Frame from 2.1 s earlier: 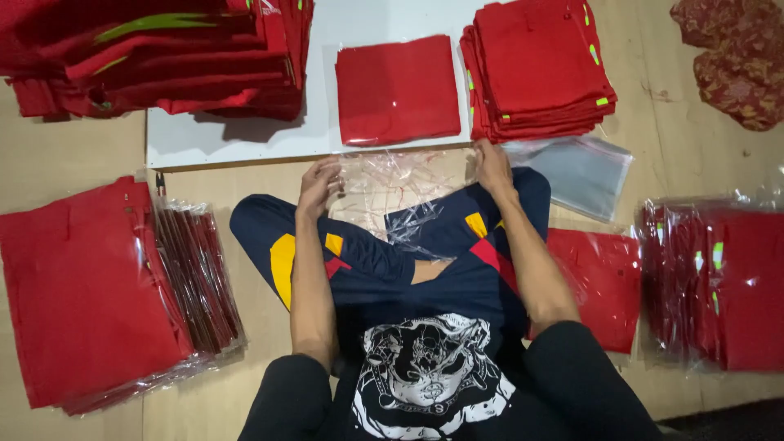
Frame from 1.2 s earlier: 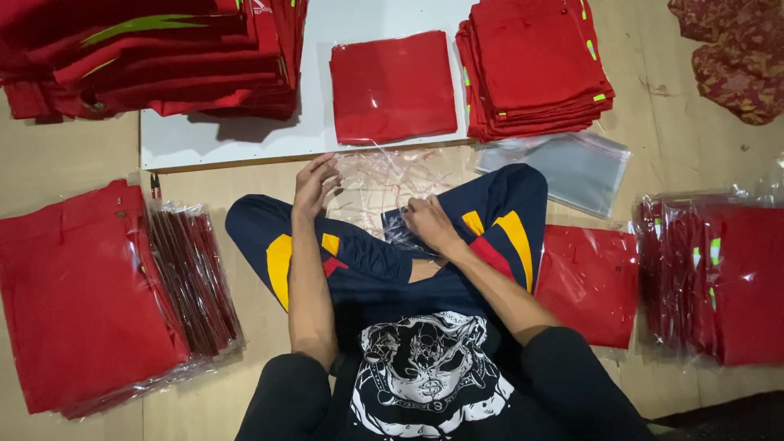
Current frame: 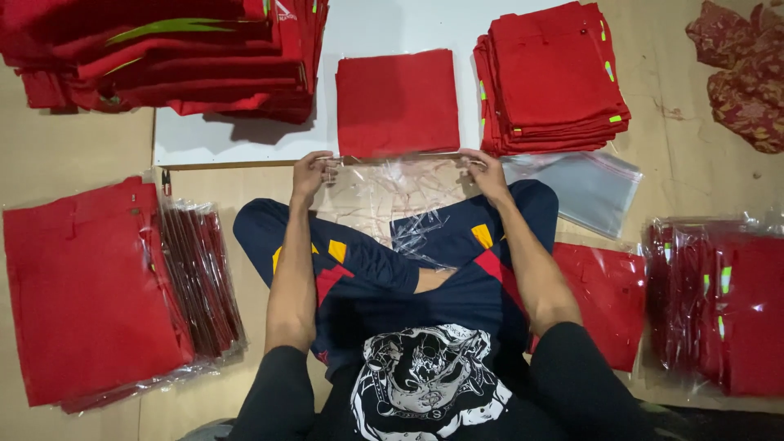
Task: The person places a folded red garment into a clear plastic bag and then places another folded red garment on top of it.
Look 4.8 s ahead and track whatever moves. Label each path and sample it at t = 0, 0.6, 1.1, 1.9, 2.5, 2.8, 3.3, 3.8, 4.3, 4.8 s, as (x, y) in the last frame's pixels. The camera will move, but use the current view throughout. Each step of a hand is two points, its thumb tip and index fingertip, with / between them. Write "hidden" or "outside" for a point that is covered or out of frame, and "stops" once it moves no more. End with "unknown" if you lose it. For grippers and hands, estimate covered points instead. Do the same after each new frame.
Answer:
left hand: (324, 164)/(334, 152) (336, 171)/(338, 164) (335, 173)/(338, 169) (331, 169)/(336, 164) (330, 168)/(334, 162) (330, 167)/(333, 160) (331, 169)/(334, 164) stops
right hand: (468, 166)/(459, 149) (464, 163)/(459, 152) (465, 163)/(457, 161) (484, 169)/(472, 151) (415, 218)/(410, 214) (402, 239)/(395, 219) (486, 171)/(476, 154) (467, 171)/(460, 159) (467, 171)/(458, 161) (477, 158)/(462, 151)

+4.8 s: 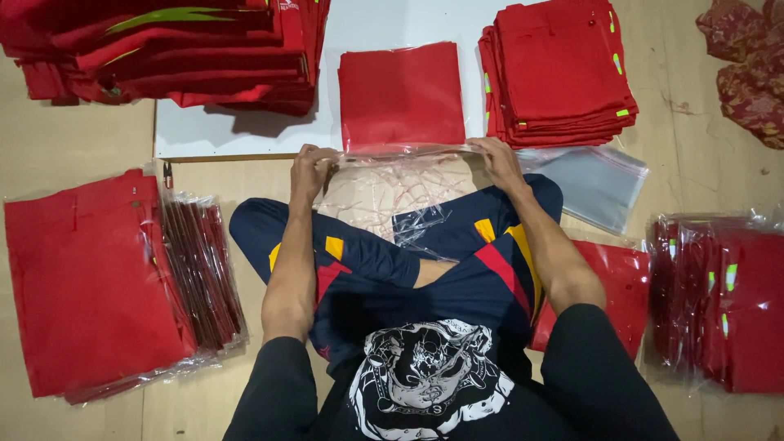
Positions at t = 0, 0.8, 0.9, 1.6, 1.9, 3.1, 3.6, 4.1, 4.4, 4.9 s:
folded red garment in clear plastic bag: (401, 100) (400, 100) (401, 101) (401, 106) (401, 107) stops
left hand: (333, 163)/(336, 159) (330, 164)/(335, 158) (329, 162)/(334, 155) (334, 153)/(335, 154) (332, 153)/(336, 155) (329, 133)/(333, 141) (331, 136)/(336, 146) (329, 135)/(331, 144) (328, 138)/(328, 146) (385, 147)/(374, 127)
right hand: (481, 149)/(466, 142) (479, 154)/(469, 144) (478, 148)/(469, 138) (471, 139)/(470, 140) (471, 142)/(470, 140) (473, 136)/(476, 141) (471, 138)/(473, 143) (437, 134)/(447, 113) (435, 133)/(446, 115) (400, 149)/(404, 127)

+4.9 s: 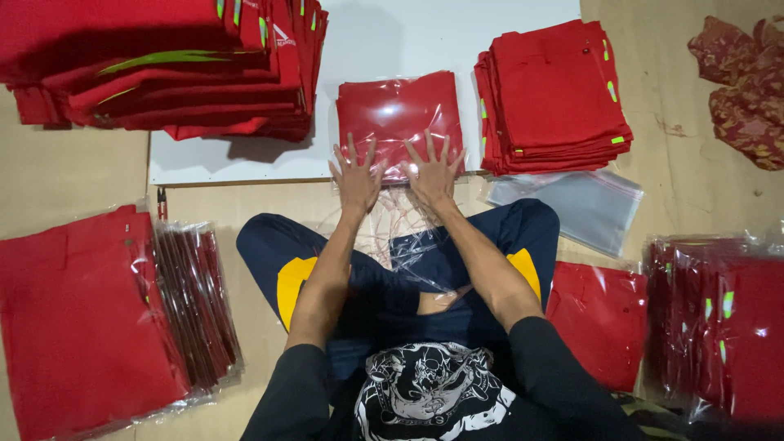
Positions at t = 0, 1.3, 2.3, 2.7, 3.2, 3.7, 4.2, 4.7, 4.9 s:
folded red garment in clear plastic bag: (399, 127) (400, 130) (404, 153) stops
left hand: (387, 162)/(375, 141) (388, 168)/(357, 140) (395, 147)/(396, 124) (397, 152)/(395, 131) stops
right hand: (401, 163)/(404, 141) (410, 165)/(446, 136) (399, 152)/(411, 124) (399, 156)/(411, 130) stops

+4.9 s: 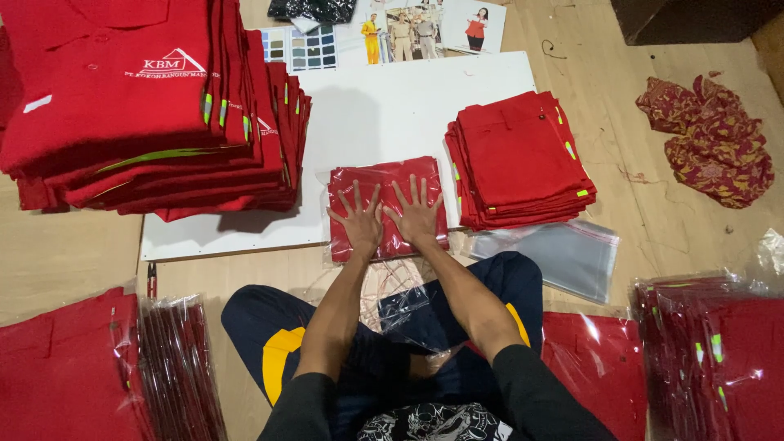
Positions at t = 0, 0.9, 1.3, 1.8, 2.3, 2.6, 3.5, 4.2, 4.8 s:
folded red garment in clear plastic bag: (387, 209) (385, 212) (376, 214) (362, 175) (362, 197) (365, 196) (369, 195) (392, 235) (588, 370)
left hand: (380, 205)/(380, 186) (373, 200)/(366, 178) (362, 223)/(358, 220) (358, 185)/(369, 177) (354, 234)/(355, 235) (371, 245)/(363, 232) (348, 228)/(335, 219) (363, 229)/(345, 210) (558, 345)/(525, 341)
right hand: (382, 206)/(393, 184) (394, 191)/(404, 170) (416, 209)/(443, 196) (390, 192)/(377, 160) (387, 248)/(375, 227) (391, 236)/(378, 217) (399, 208)/(407, 193) (432, 213)/(441, 204) (605, 324)/(632, 319)

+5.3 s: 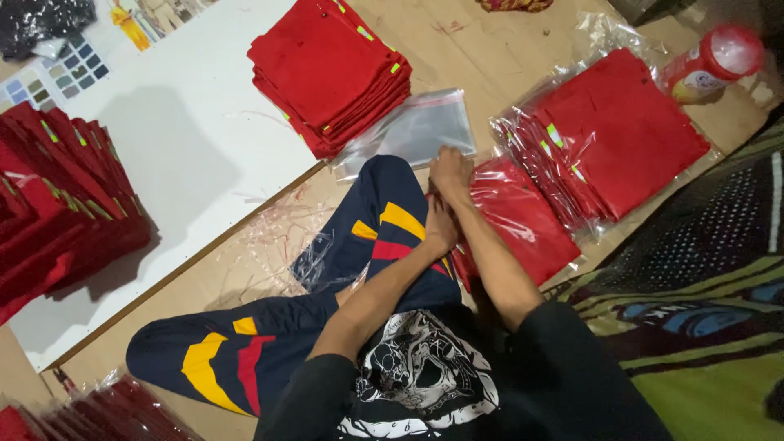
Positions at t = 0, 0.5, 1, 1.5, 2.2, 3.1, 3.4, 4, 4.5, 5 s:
folded red garment in clear plastic bag: (514, 224) (503, 222) (483, 218) stops
empty clear plastic bag: (407, 131) (407, 131) (407, 131) (401, 143) (399, 141) (325, 190) (286, 162) (200, 177) (212, 164) (215, 146)
left hand: (455, 228)/(450, 214) (440, 207)/(450, 192) (435, 195)/(436, 189) (351, 179)/(329, 179) (340, 183)/(336, 180) (251, 209)/(246, 204) (201, 179)/(184, 170) (95, 212)/(136, 214) (190, 191)/(166, 205) (217, 226)/(198, 187)
right hand: (435, 160)/(439, 157) (451, 172)/(451, 167) (452, 173)/(452, 172) (415, 166)/(417, 157) (429, 167)/(451, 149) (429, 167)/(451, 150) (387, 144)/(387, 130) (262, 170)/(250, 145) (220, 121)/(212, 118) (267, 157)/(265, 143)

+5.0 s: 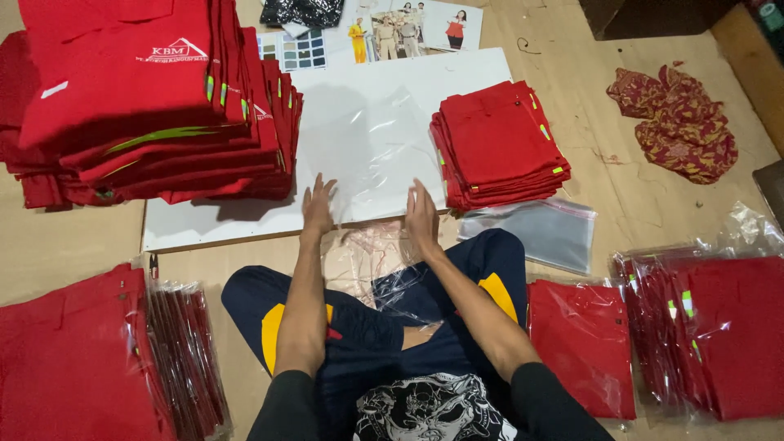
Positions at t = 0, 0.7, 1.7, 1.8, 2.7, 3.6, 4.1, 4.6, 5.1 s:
empty clear plastic bag: (369, 159) (375, 162) (379, 167) (380, 165) (383, 163) (388, 160) (403, 177) (388, 166) (388, 183)
left hand: (328, 219)/(334, 182) (351, 219)/(354, 204) (389, 230)/(392, 204) (384, 225)/(387, 209) (385, 198)/(390, 188) (403, 207)/(409, 199) (409, 191)/(403, 177) (381, 186)/(358, 168) (373, 184)/(349, 167)
right hand: (410, 191)/(414, 179) (413, 209)/(416, 209) (408, 216)/(409, 210) (408, 219)/(409, 212) (401, 214)/(406, 200) (381, 188)/(389, 164) (382, 191)/(369, 168) (364, 192)/(355, 170) (372, 197)/(365, 182)

